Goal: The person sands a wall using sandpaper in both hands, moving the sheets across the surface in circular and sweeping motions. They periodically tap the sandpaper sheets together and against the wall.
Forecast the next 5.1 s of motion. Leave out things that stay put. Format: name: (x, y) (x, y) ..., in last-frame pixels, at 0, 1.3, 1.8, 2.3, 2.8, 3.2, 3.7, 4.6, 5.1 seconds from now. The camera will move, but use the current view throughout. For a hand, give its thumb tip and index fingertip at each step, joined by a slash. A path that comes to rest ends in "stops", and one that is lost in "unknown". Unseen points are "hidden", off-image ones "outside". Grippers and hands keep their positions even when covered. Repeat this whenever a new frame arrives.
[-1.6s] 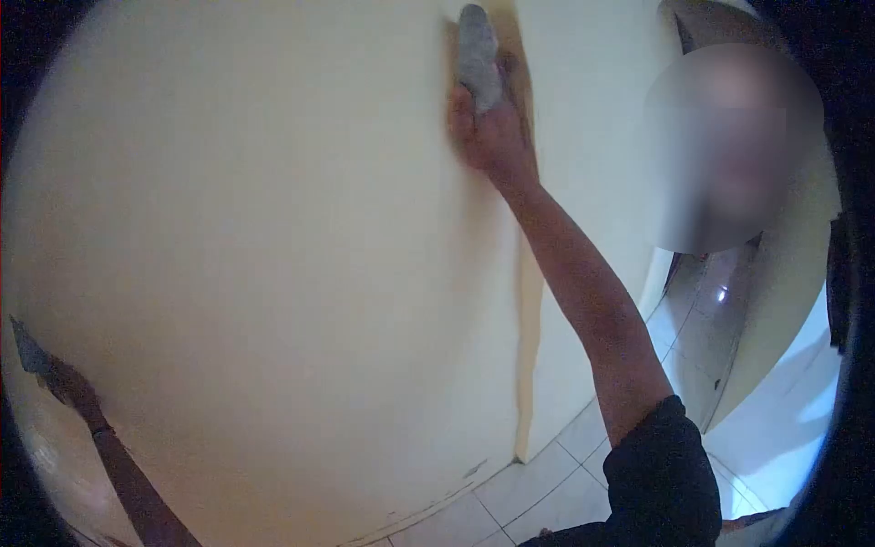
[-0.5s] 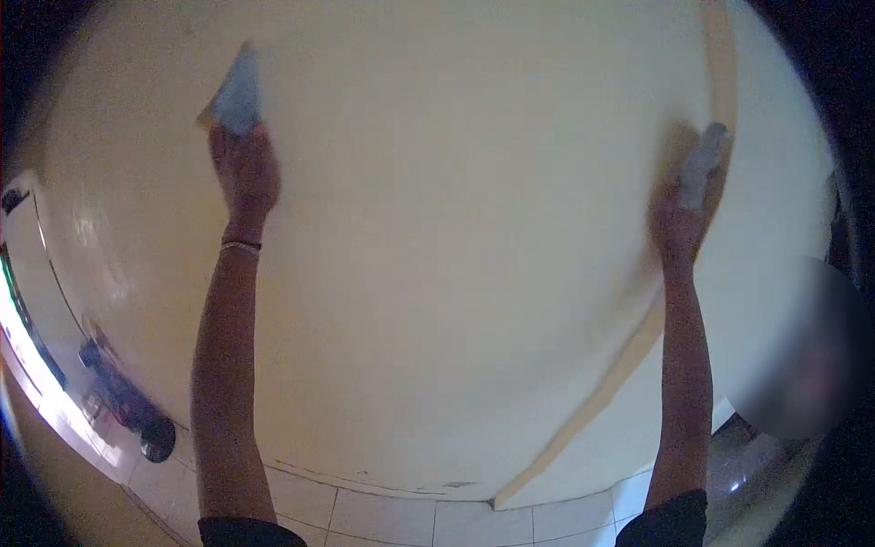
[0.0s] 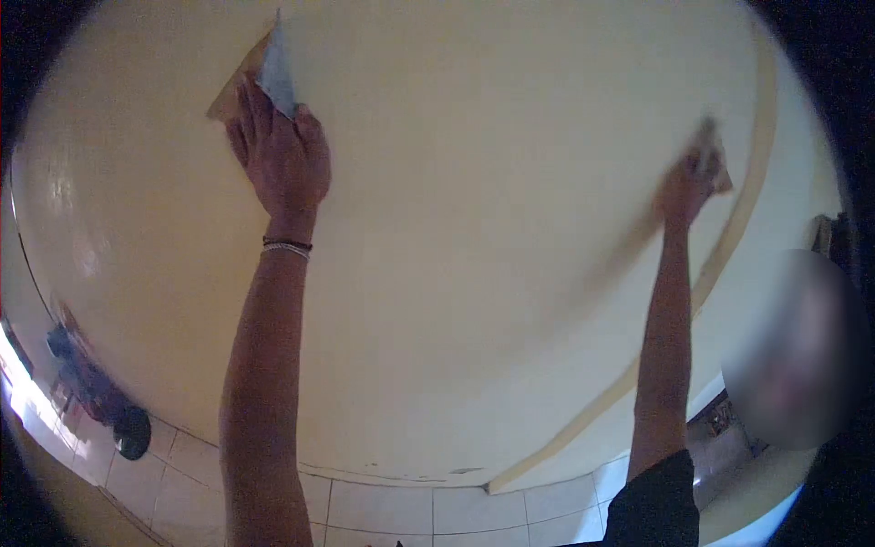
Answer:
tan and gray sandpaper sheet: (257, 79) (234, 69) (705, 210) (605, 165) (235, 121) (219, 128) (233, 95) (694, 197) (605, 138)
tan and gray sandpaper sheet: (710, 157) (720, 230) (721, 230) (712, 236) (718, 216) (291, 150) (651, 170) (711, 231) (715, 239)
left hand: (305, 110)/(267, 82) (271, 106)/(257, 80) (701, 237)/(718, 215) (605, 196)/(621, 157) (272, 150)/(238, 130) (268, 142)/(241, 108) (282, 127)/(244, 85) (683, 217)/(697, 190) (606, 178)/(616, 135)
right hand: (685, 155)/(702, 147) (708, 238)/(718, 227) (701, 243)/(713, 227) (697, 247)/(705, 236) (695, 206)/(721, 204) (293, 206)/(287, 144) (625, 191)/(658, 164) (693, 244)/(710, 224) (698, 247)/(715, 228)

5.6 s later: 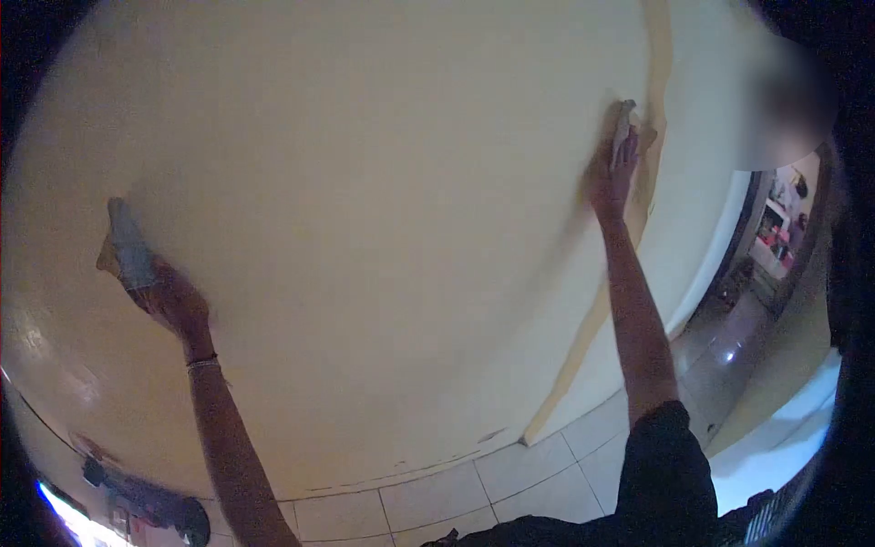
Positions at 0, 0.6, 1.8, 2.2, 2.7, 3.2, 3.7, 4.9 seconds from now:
tan and gray sandpaper sheet: (124, 249) (138, 254) (571, 147) (592, 163) (224, 225) (158, 257) (143, 267) (555, 166)
tan and gray sandpaper sheet: (628, 137) (215, 233) (626, 161) (644, 162) (650, 174) (552, 140) (222, 238) (636, 180)
left hand: (156, 251)/(128, 242) (156, 248)/(132, 223) (584, 173)/(571, 139) (596, 192)/(600, 160) (260, 244)/(224, 222) (195, 272)/(166, 261) (189, 283)/(169, 282) (568, 182)/(546, 158)
right hand: (598, 146)/(617, 124) (222, 280)/(208, 225) (604, 177)/(617, 157) (621, 182)/(631, 165) (630, 183)/(646, 171) (511, 159)/(554, 140) (246, 278)/(228, 231) (621, 198)/(628, 183)

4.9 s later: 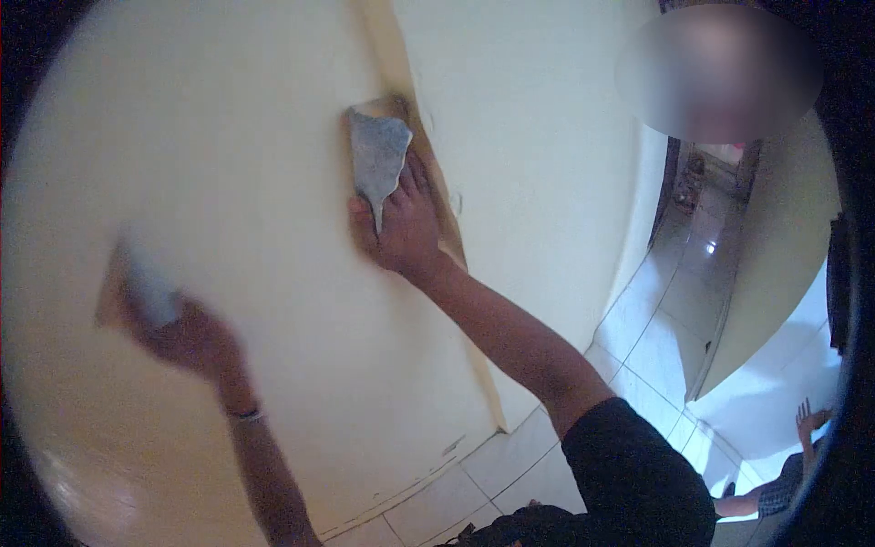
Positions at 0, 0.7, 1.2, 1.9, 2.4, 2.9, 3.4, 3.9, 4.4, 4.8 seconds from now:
tan and gray sandpaper sheet: (137, 290) (80, 379) (65, 450) (69, 446) (68, 446) (73, 375) (281, 174) (69, 431) (96, 468) (99, 469)
tan and gray sandpaper sheet: (380, 153) (379, 156) (327, 152) (91, 414) (380, 139) (373, 136) (374, 143) (391, 136) (98, 317) (84, 443)
left hand: (180, 282)/(125, 288) (110, 377)/(82, 375) (80, 445)/(65, 448) (80, 445)/(68, 446) (80, 429)/(68, 431) (88, 377)/(66, 382) (304, 205)/(313, 156) (91, 428)/(81, 428) (113, 466)/(108, 467) (122, 465)/(111, 466)
right hand: (357, 202)/(369, 165) (353, 203)/(380, 154) (314, 190)/(335, 137) (118, 442)/(88, 420) (348, 183)/(371, 144) (349, 183)/(362, 146) (354, 196)/(360, 161) (362, 186)/(383, 143) (115, 347)/(93, 313) (105, 468)/(81, 447)

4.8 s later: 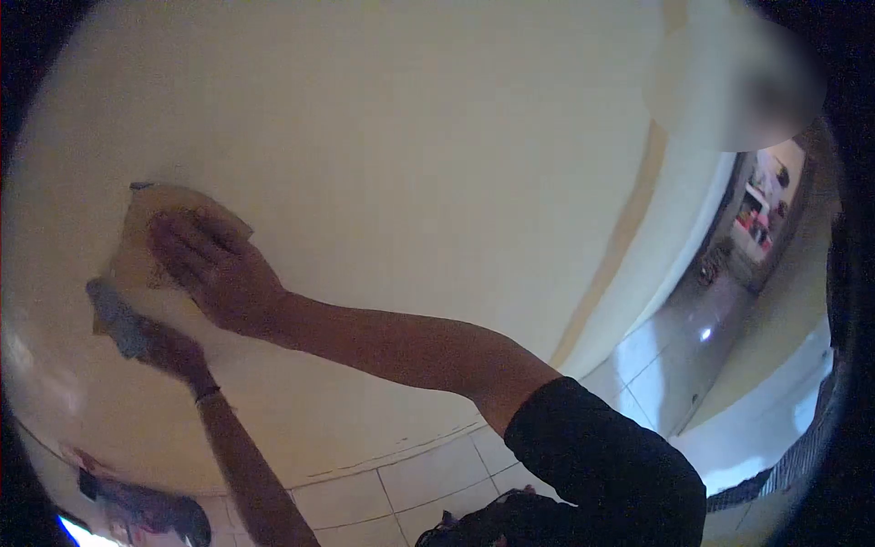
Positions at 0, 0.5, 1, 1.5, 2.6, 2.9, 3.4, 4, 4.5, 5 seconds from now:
tan and gray sandpaper sheet: (116, 319) (103, 310) (181, 208) (612, 117) (126, 217) (127, 208) (135, 216) (134, 242) (617, 131) (439, 83)
tan and gray sandpaper sheet: (175, 238) (616, 107) (641, 133) (637, 132) (632, 119) (406, 102) (528, 103) (635, 136) (637, 136) (641, 140)
left hand: (159, 321)/(137, 319) (121, 341)/(97, 331) (201, 181)/(180, 147) (621, 145)/(632, 122) (176, 219)/(126, 192) (178, 221)/(136, 188) (181, 219)/(136, 190) (213, 223)/(182, 207) (627, 160)/(632, 129) (458, 114)/(447, 69)
right hand: (190, 293)/(165, 242) (590, 125)/(605, 108) (623, 146)/(633, 134) (605, 152)/(619, 137) (599, 151)/(606, 131) (369, 151)/(397, 104) (504, 138)/(530, 110) (612, 161)/(631, 148) (622, 158)/(637, 133) (624, 160)/(634, 142)

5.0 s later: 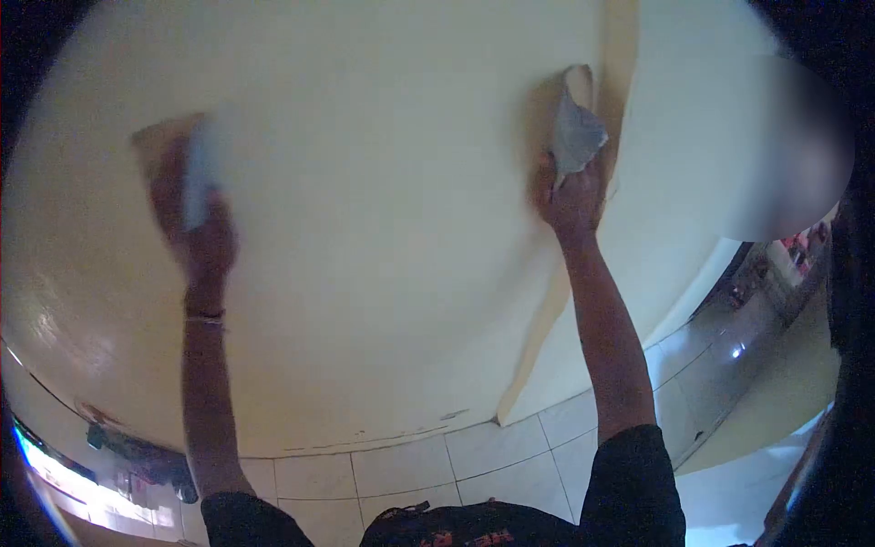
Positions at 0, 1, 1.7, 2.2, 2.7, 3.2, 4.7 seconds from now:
tan and gray sandpaper sheet: (178, 167) (75, 252) (87, 241) (199, 150) (495, 112) (91, 244) (95, 251)
tan and gray sandpaper sheet: (577, 126) (130, 231) (593, 125) (576, 129) (575, 134) (594, 133) (564, 126)
left hand: (214, 179)/(187, 146) (92, 253)/(80, 232) (106, 245)/(85, 240) (210, 164)/(191, 145) (518, 155)/(531, 113) (126, 253)/(117, 244) (110, 254)/(90, 248)
right hand: (545, 159)/(566, 130) (137, 271)/(112, 241) (560, 145)/(585, 120) (548, 157)/(567, 135) (548, 167)/(565, 147) (553, 162)/(581, 143) (534, 164)/(543, 123)

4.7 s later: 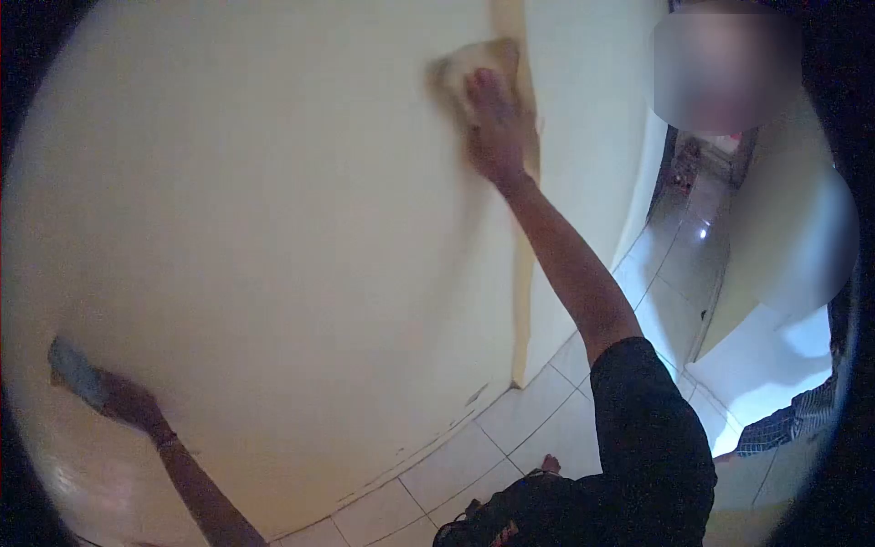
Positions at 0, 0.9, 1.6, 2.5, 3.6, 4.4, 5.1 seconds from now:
tan and gray sandpaper sheet: (77, 371) (436, 119) (105, 391) (89, 403) (254, 154) (95, 304) (81, 376)
tan and gray sandpaper sheet: (483, 82) (486, 96) (480, 90) (137, 319) (489, 82) (490, 77) (202, 213)
left hand: (92, 368)/(70, 370) (474, 144)/(445, 104) (138, 394)/(126, 397) (112, 401)/(89, 399) (310, 165)/(266, 145) (139, 293)/(95, 287) (101, 365)/(78, 358)
right hand: (467, 125)/(464, 86) (482, 138)/(485, 97) (458, 121)/(464, 81) (162, 357)/(122, 335) (474, 127)/(480, 83) (471, 120)/(481, 74) (205, 257)/(191, 210)

